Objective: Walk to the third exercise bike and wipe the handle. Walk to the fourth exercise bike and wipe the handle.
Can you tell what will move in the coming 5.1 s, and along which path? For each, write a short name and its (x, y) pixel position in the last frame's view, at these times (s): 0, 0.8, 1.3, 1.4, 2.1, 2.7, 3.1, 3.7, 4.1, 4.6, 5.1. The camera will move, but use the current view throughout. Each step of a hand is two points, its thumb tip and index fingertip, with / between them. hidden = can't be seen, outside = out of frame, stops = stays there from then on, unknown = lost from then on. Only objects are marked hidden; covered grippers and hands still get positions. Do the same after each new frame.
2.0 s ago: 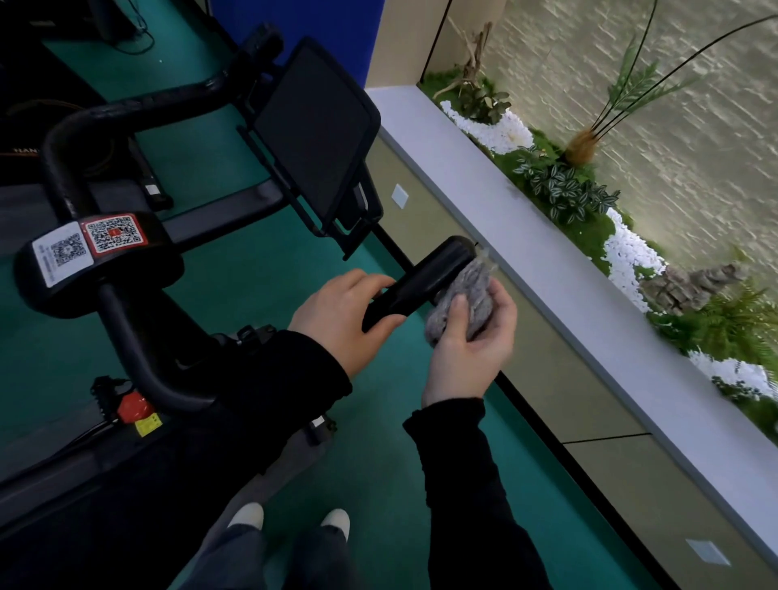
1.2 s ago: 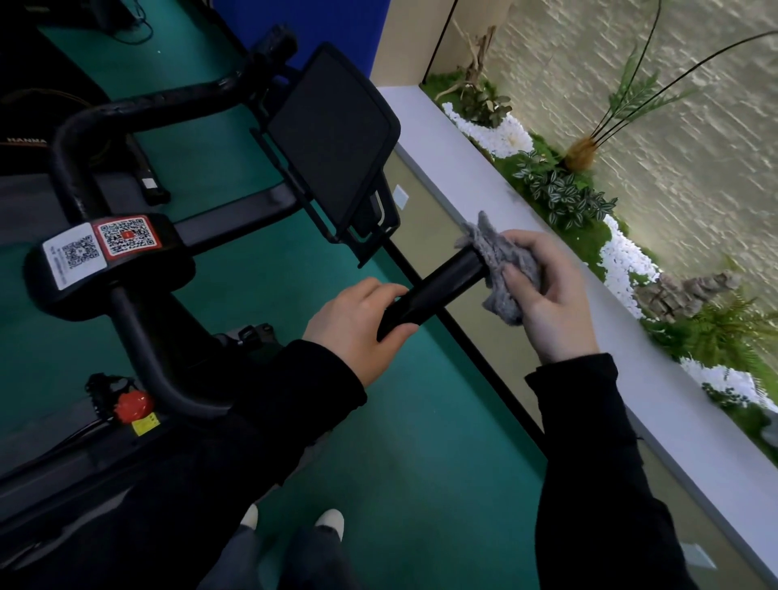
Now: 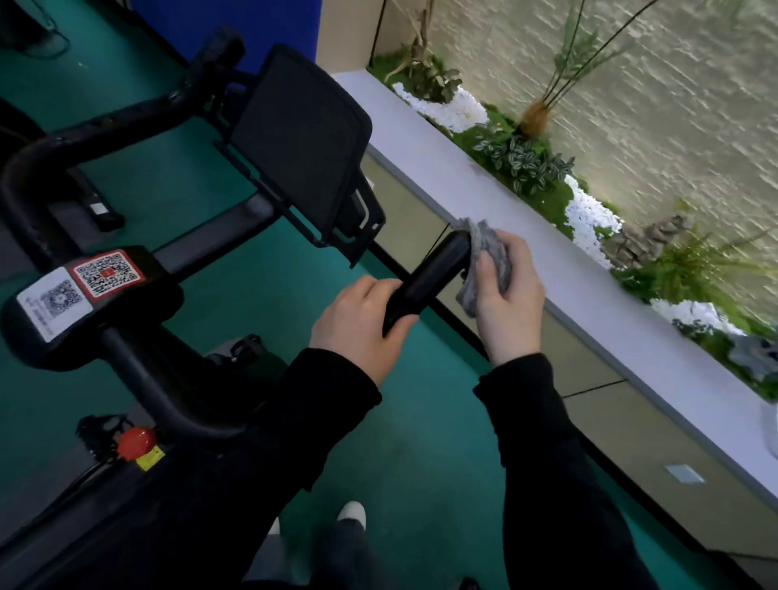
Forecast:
grey cleaning cloth: (483, 262) (556, 395) (682, 497) (697, 509) (665, 392) (595, 280) (577, 227) (541, 187) (478, 130) (409, 104) (351, 58)
left hand: (414, 308)/(399, 278) (490, 389)/(482, 360) (554, 469)/(539, 417) (556, 477)/(540, 427) (566, 385)/(548, 355) (527, 297)/(504, 281) (521, 251)/(496, 241) (505, 213)/(481, 204) (444, 168)/(420, 160) (379, 149)/(353, 145) (333, 104)/(307, 104)
right hand: (480, 253)/(478, 236) (547, 387)/(560, 373) (674, 488)/(687, 476) (689, 500)/(702, 488) (659, 388)/(668, 377) (589, 278)/(593, 267) (572, 225)/(573, 215) (537, 187)/(536, 177) (474, 130)/(472, 119) (405, 102)/(399, 94) (347, 57)/(342, 49)

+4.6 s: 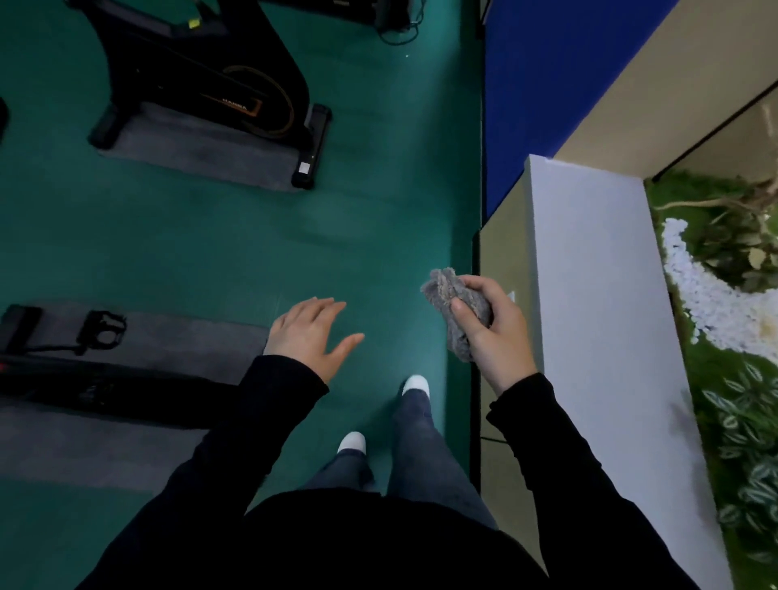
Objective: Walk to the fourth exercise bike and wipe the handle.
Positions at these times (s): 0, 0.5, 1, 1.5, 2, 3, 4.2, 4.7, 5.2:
grey cleaning cloth: (457, 308) (452, 181) (451, 116) (369, 34) (292, 0) outside outside outside outside
left hand: (359, 330)/(342, 295) (378, 225)/(351, 205) (383, 166)/(354, 153) (320, 88)/(294, 79) (261, 60)/(232, 60) (189, 21)/(157, 39) (17, 74)/outside outside outside
right hand: (452, 300)/(451, 282) (447, 177)/(444, 163) (445, 114)/(441, 100) (364, 36)/(359, 18) (288, 1)/outside outside outside outside outside

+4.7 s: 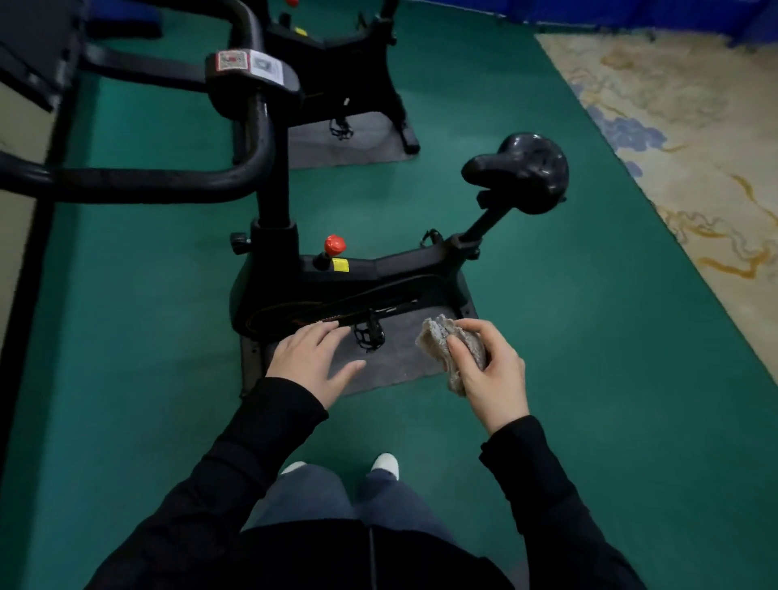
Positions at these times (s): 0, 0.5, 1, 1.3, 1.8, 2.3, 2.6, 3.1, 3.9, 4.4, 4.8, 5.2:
grey cleaning cloth: (450, 348) (407, 297) (334, 250) (294, 239) (251, 248) (184, 209) (111, 155) outside outside outside outside outside
left hand: (363, 355)/(348, 319) (330, 341)/(305, 314) (274, 300)/(248, 281) (243, 297)/(209, 285) (209, 306)/(162, 310) (165, 307)/(99, 325) (85, 283)/(6, 299) outside (3, 177)/outside (9, 175)/outside (17, 182)/outside (13, 183)/outside
right hand: (448, 339)/(448, 331) (404, 290)/(404, 282) (330, 245)/(326, 236) (290, 237)/(284, 226) (246, 248)/(235, 244) (175, 210)/(155, 202) (105, 157)/(77, 142) outside outside outside outside outside

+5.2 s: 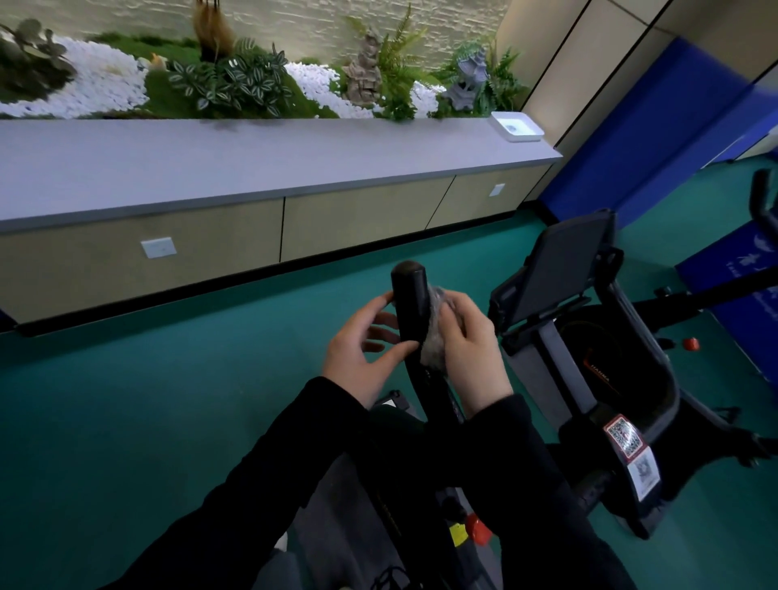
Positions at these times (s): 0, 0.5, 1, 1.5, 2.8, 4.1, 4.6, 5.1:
grey cleaning cloth: (436, 326) (426, 264) (398, 339) (387, 308) (436, 341) (474, 426) (488, 442) (442, 378)
left hand: (411, 342)/(397, 291) (415, 340)/(407, 325) (414, 337)/(417, 341) (415, 338)/(411, 334) (417, 295)/(402, 267) (414, 298)/(395, 262) (450, 350)/(438, 333) (447, 324)/(433, 324)
right hand: (441, 305)/(422, 300) (441, 262)/(427, 244) (390, 335)/(376, 340) (372, 309)/(365, 311) (446, 322)/(448, 305) (457, 393)/(445, 402) (473, 421)/(469, 413) (438, 384)/(444, 368)

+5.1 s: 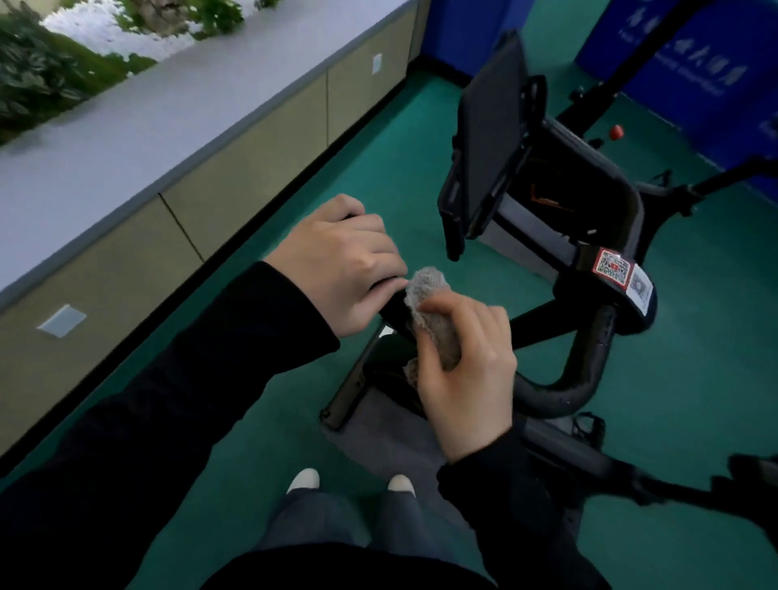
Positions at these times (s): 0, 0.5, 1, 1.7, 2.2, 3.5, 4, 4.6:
grey cleaning cloth: (432, 320) (436, 360) (391, 366) (447, 394) (491, 414) (504, 368) (492, 338) (545, 370)
left hand: (408, 265)/(393, 270) (399, 263)/(383, 271) (399, 263)/(385, 270) (401, 259)/(384, 270) (403, 257)/(386, 267) (437, 305)/(427, 307) (458, 342)/(443, 320) (462, 340)/(446, 318)
right hand: (430, 328)/(428, 309) (437, 352)/(452, 334) (381, 341)/(398, 335) (449, 366)/(477, 397) (487, 379)/(501, 415) (504, 355)/(519, 348) (478, 320)/(475, 316) (538, 359)/(532, 362)

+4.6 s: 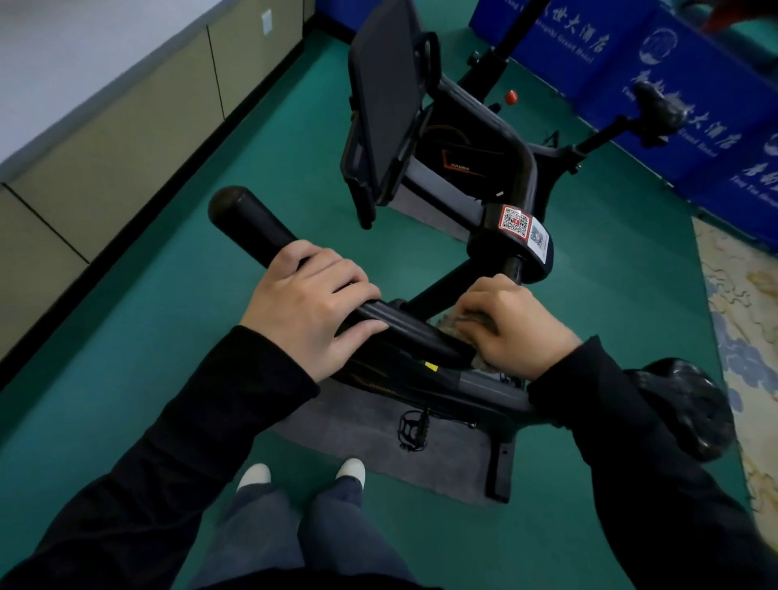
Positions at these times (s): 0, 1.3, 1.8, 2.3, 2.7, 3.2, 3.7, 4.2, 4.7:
grey cleaning cloth: (466, 326) (496, 368) (442, 378) (431, 378) (451, 377) (446, 384) (484, 384) (518, 342) (519, 319)
left hand: (384, 309)/(367, 289) (388, 307)/(370, 283) (386, 308)/(371, 285) (392, 309)/(371, 285) (460, 356)/(438, 324) (465, 350)/(435, 327) (483, 352)/(449, 326) (486, 352)/(456, 334) (486, 354)/(455, 338)
right hand: (459, 317)/(454, 320) (505, 369)/(516, 358) (457, 374)/(466, 354) (437, 377)/(443, 355) (450, 368)/(452, 343) (449, 373)/(449, 344) (489, 372)/(499, 360) (514, 331)/(534, 323) (513, 317)/(519, 306)

